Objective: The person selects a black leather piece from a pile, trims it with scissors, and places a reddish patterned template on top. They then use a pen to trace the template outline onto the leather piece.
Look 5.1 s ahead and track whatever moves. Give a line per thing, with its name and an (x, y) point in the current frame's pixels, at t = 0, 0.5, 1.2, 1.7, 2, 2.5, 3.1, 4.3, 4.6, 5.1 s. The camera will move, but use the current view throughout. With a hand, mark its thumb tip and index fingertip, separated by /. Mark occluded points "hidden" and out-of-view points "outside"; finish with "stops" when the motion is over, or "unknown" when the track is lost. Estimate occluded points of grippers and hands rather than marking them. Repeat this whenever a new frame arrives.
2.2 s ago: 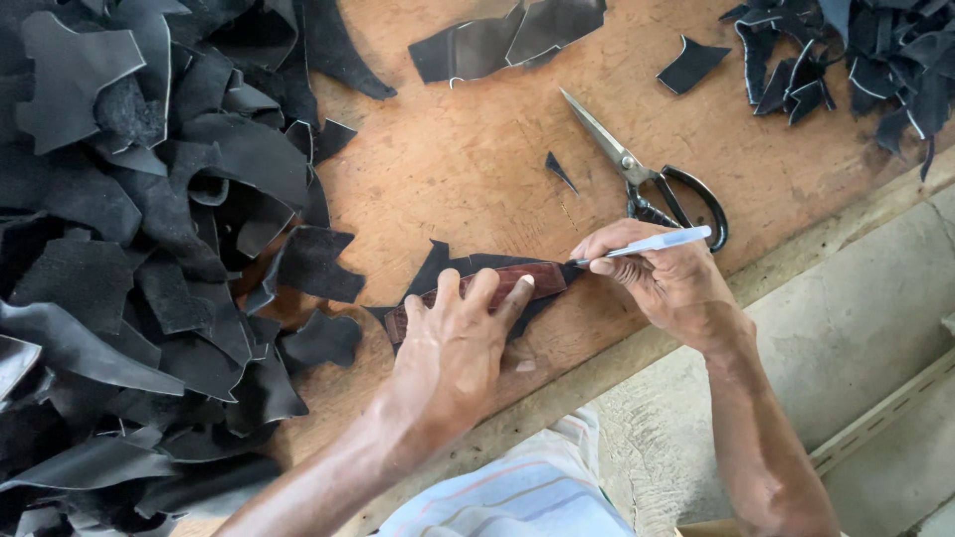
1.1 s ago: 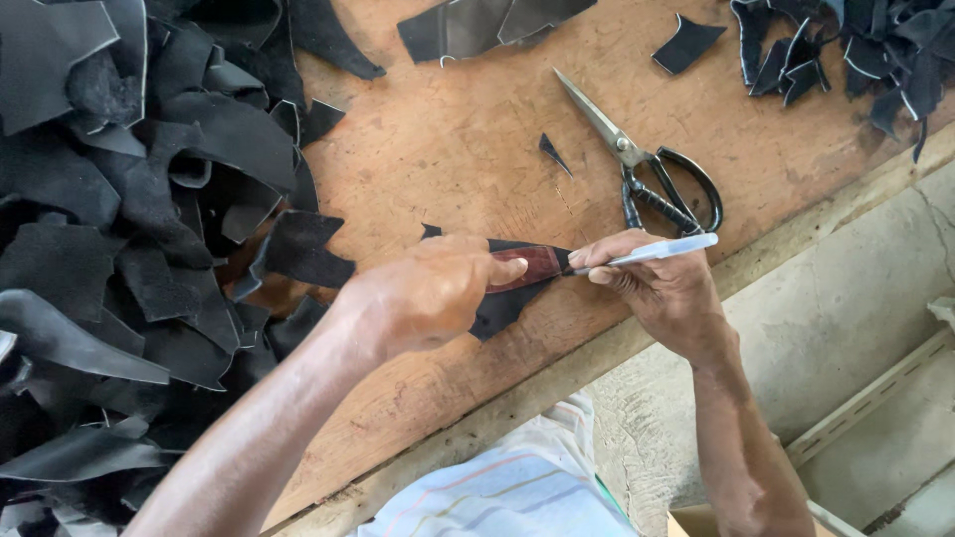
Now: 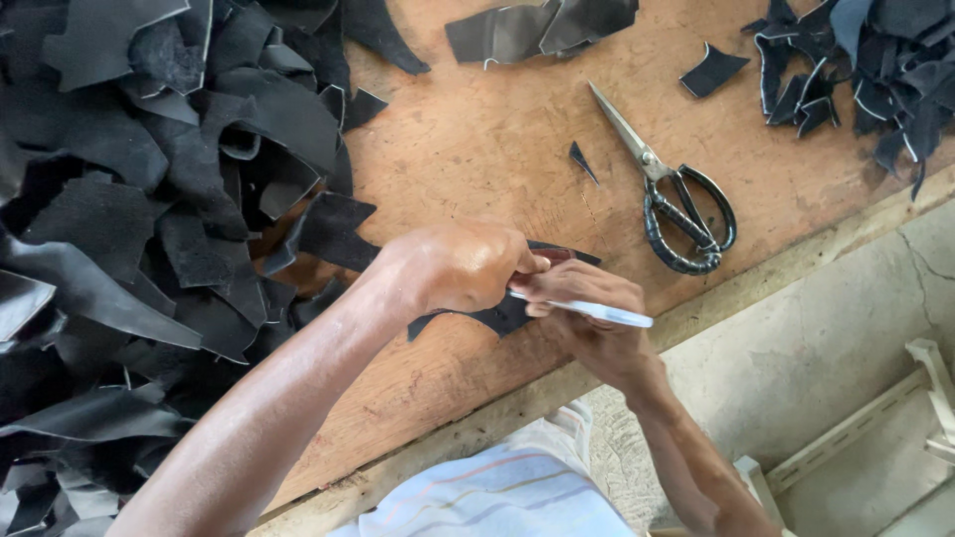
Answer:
white and pale blue pen: (585, 309) (584, 308) (577, 310) (611, 301) (658, 290) (669, 282) (581, 294) (569, 294) (513, 318) (488, 321)
left hand: (514, 275)/(546, 269) (498, 278)/(545, 270) (510, 274)/(534, 273) (510, 272)/(540, 263) (499, 277)/(537, 265) (499, 272)/(544, 260) (489, 273)/(520, 278) (496, 270)/(525, 276) (490, 269)/(543, 260) (502, 263)/(540, 259)
right hand: (531, 307)/(526, 287) (534, 308)/(531, 291) (526, 308)/(524, 289) (566, 302)/(565, 293) (604, 296)/(605, 283) (614, 290)/(616, 277) (530, 303)/(529, 287) (526, 300)/(508, 286) (478, 314)/(464, 306) (461, 318)/(444, 310)

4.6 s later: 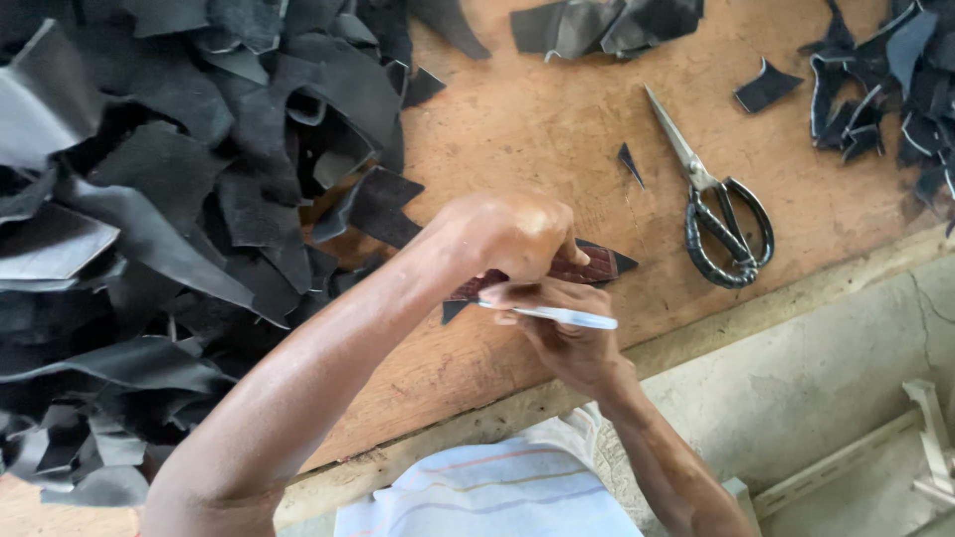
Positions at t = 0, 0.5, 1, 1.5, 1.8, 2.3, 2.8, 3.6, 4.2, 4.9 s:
white and pale blue pen: (549, 313) (524, 314) (623, 285) (572, 312) (527, 316) (624, 291) (656, 304) (710, 285) (635, 164) (548, 158)
left hand: (528, 263)/(579, 259) (540, 259)/(577, 259) (527, 270)/(559, 276) (528, 266)/(571, 265) (541, 261)/(580, 259) (536, 266)/(554, 271) (536, 264)/(587, 259) (538, 290)/(582, 260) (580, 341)/(571, 270) (556, 379)/(562, 321)
right hand: (513, 306)/(502, 297) (497, 309)/(482, 299) (571, 290)/(564, 275) (527, 297)/(514, 297) (493, 305)/(476, 297) (572, 289)/(567, 277) (601, 300)/(600, 285) (658, 288)/(659, 277) (613, 222)/(622, 201) (565, 291)/(566, 227)

